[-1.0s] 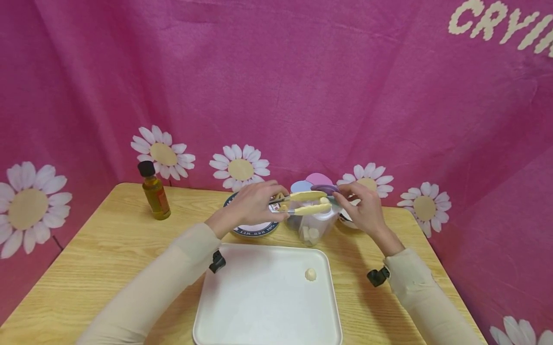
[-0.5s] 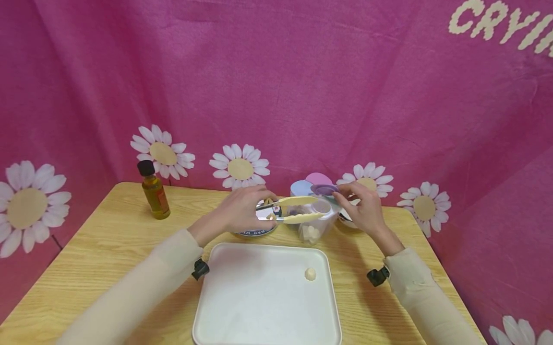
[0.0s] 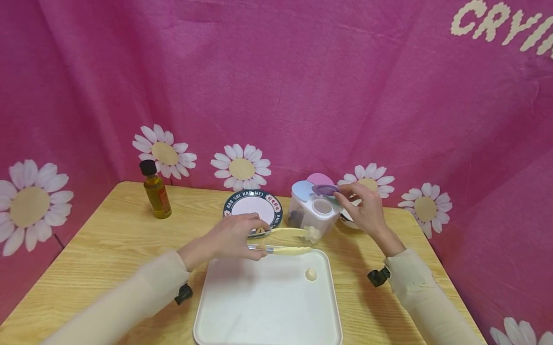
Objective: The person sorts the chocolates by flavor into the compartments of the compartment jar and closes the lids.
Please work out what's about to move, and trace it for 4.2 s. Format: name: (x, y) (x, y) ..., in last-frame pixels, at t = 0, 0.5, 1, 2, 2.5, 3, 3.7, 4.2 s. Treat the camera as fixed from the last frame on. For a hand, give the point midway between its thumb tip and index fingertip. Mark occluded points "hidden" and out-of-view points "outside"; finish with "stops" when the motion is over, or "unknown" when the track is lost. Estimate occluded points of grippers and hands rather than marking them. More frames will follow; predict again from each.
yellow-tipped metal tongs: (273, 241) (280, 267) (284, 271) (289, 246) (293, 211) (296, 204) (287, 207) (242, 211)
white chocolate ball: (311, 274) (311, 274) (311, 274) (320, 248) (327, 209) (326, 202) hidden hidden
left hand: (272, 240) (280, 263) (282, 267) (287, 245) (293, 212) (295, 205) (284, 208) (244, 211)

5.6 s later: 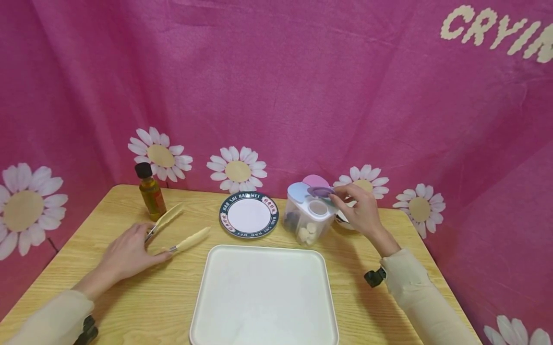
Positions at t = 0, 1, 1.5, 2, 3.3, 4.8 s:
purple jar flip lid: (321, 192) (321, 192) (320, 192) (320, 193) (319, 203) (318, 206)
left hand: (172, 238) (170, 244) (189, 225) (259, 208) (318, 204) (316, 213)
right hand: (333, 194) (333, 194) (332, 194) (332, 197) (330, 207) (324, 213)

